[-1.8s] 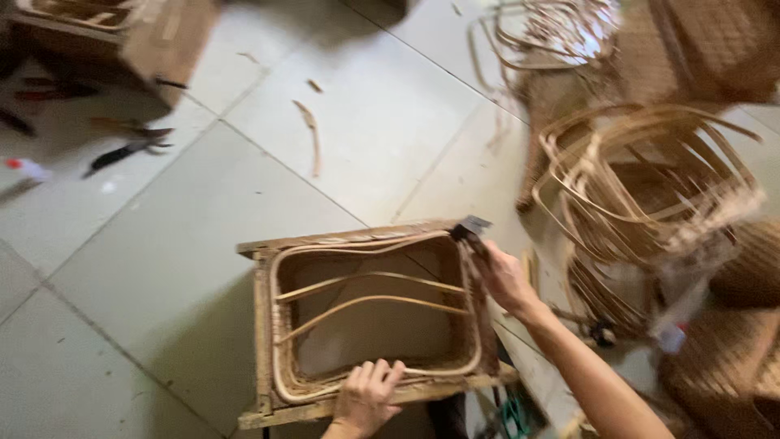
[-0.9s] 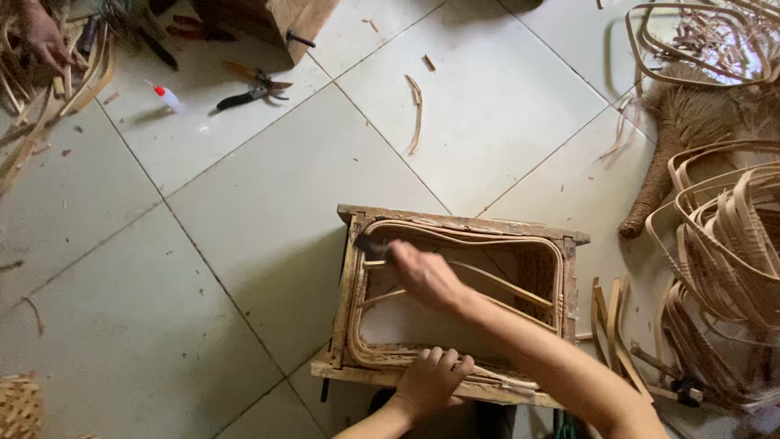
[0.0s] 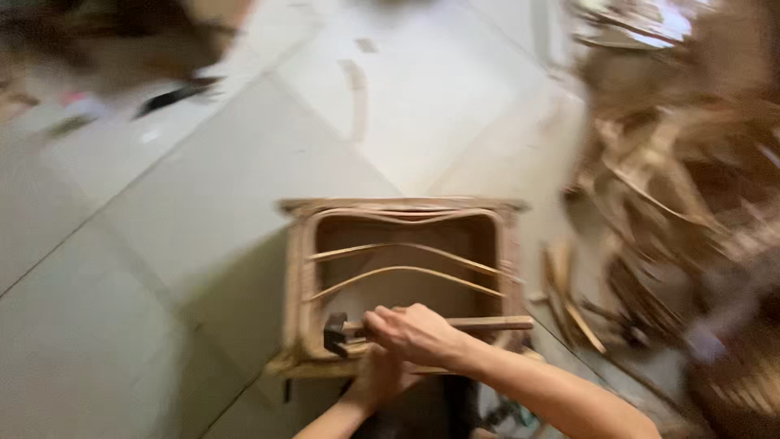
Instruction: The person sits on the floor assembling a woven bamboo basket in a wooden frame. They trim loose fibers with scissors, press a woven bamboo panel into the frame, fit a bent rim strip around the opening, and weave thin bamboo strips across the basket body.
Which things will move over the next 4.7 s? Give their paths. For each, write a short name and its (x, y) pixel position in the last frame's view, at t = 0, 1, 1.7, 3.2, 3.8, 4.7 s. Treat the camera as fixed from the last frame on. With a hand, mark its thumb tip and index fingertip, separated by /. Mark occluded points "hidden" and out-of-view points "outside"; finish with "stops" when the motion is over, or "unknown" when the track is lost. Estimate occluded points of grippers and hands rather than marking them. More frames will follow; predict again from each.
hammer with wooden handle: (408, 327) (631, 338) stops
wooden frame with woven basket: (405, 287) (399, 282) (402, 283) (403, 280) (393, 286) (390, 282)
thin bamboo strip: hidden (564, 284) (597, 256) (465, 298) (475, 289) (466, 288)
left hand: (425, 374)/(415, 348) (402, 392)/(405, 345) (409, 391)/(413, 351) (428, 385)/(409, 355) (412, 228)/(409, 220) (411, 226)/(408, 217)
right hand: (382, 342)/(378, 322) (539, 331)/(554, 321) (596, 250)/(584, 241) (445, 224)/(446, 230) (441, 228)/(449, 235) (435, 236)/(437, 232)

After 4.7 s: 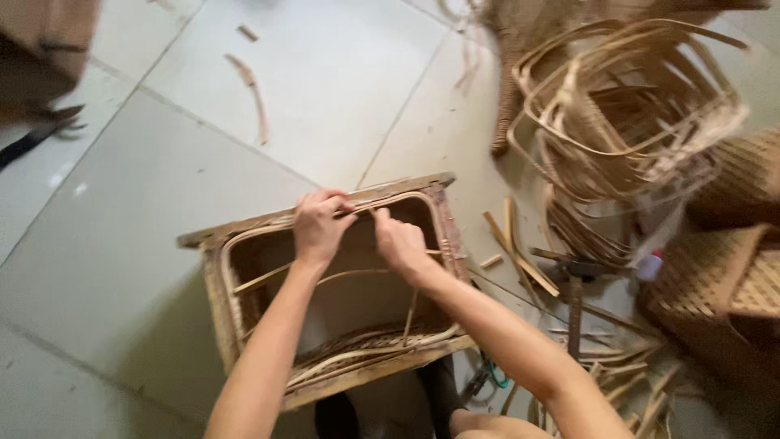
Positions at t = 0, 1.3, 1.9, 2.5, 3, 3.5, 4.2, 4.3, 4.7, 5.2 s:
wooden frame with woven basket: (335, 293) (352, 289) (352, 290) (348, 289) (349, 289) (356, 287) (359, 286) (354, 287) (354, 298) (368, 298)
thin bamboo strip: (509, 232) (443, 241) (386, 283) (387, 286) (380, 288) stops
thin bamboo strip: (518, 256) (518, 256) (518, 256) (518, 256) (518, 256) (518, 256) (518, 256) (518, 256) (515, 239) (511, 213)
left hand: (354, 219)/(349, 211) (365, 369)/(359, 352) (383, 385)/(362, 359) (341, 222)/(338, 211) (342, 216)/(336, 213) (347, 371)/(336, 347) (347, 383)/(335, 362) (344, 387)/(332, 364) (367, 397)/(351, 369) (382, 399)/(366, 372)
right hand: (381, 222)/(383, 218) (450, 172)/(440, 171) (370, 220)/(370, 226) (362, 227)/(369, 226) (361, 231)/(363, 225) (359, 385)/(345, 350) (370, 384)/(348, 360) (363, 393)/(340, 369) (479, 200)/(485, 187) (507, 151)/(494, 148)

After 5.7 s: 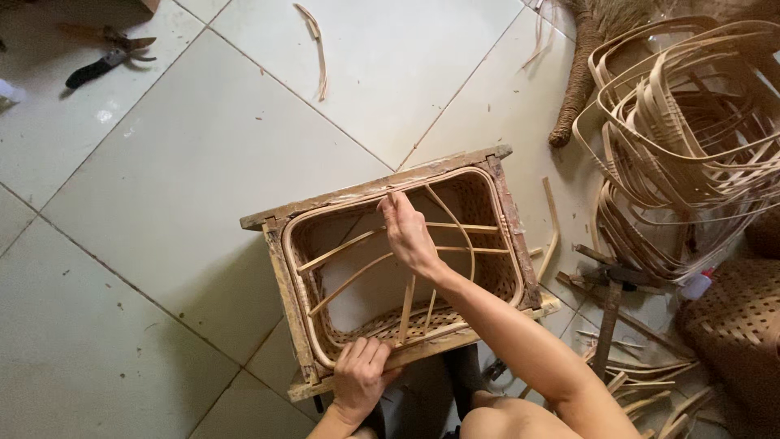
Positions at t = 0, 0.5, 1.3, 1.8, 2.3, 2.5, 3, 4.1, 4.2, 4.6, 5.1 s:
wooden frame with woven basket: (402, 268) (403, 268) (402, 271) (402, 272) (396, 272) (397, 272) (387, 278) (415, 264) stops
thin bamboo strip: (556, 232) (556, 232) (556, 232) (556, 232) (556, 232) (556, 232) (556, 232) (397, 271) (394, 274) (391, 276) (404, 274)
left hand: (401, 368)/(388, 344) (401, 368)/(389, 345) (374, 203)/(371, 194) (371, 203)/(369, 199) (364, 204)/(361, 198) (365, 204)/(363, 197) (339, 211)/(353, 199) (335, 210)/(332, 207) stops
right hand: (387, 200)/(384, 206) (383, 202)/(382, 209) (386, 213)/(392, 208) (384, 215)/(386, 213) (379, 216)/(381, 213) (378, 219)/(381, 216) (390, 206)/(382, 188) (369, 200)/(369, 197) (363, 204)/(366, 200) (355, 212)/(360, 207) (372, 218)/(377, 216)

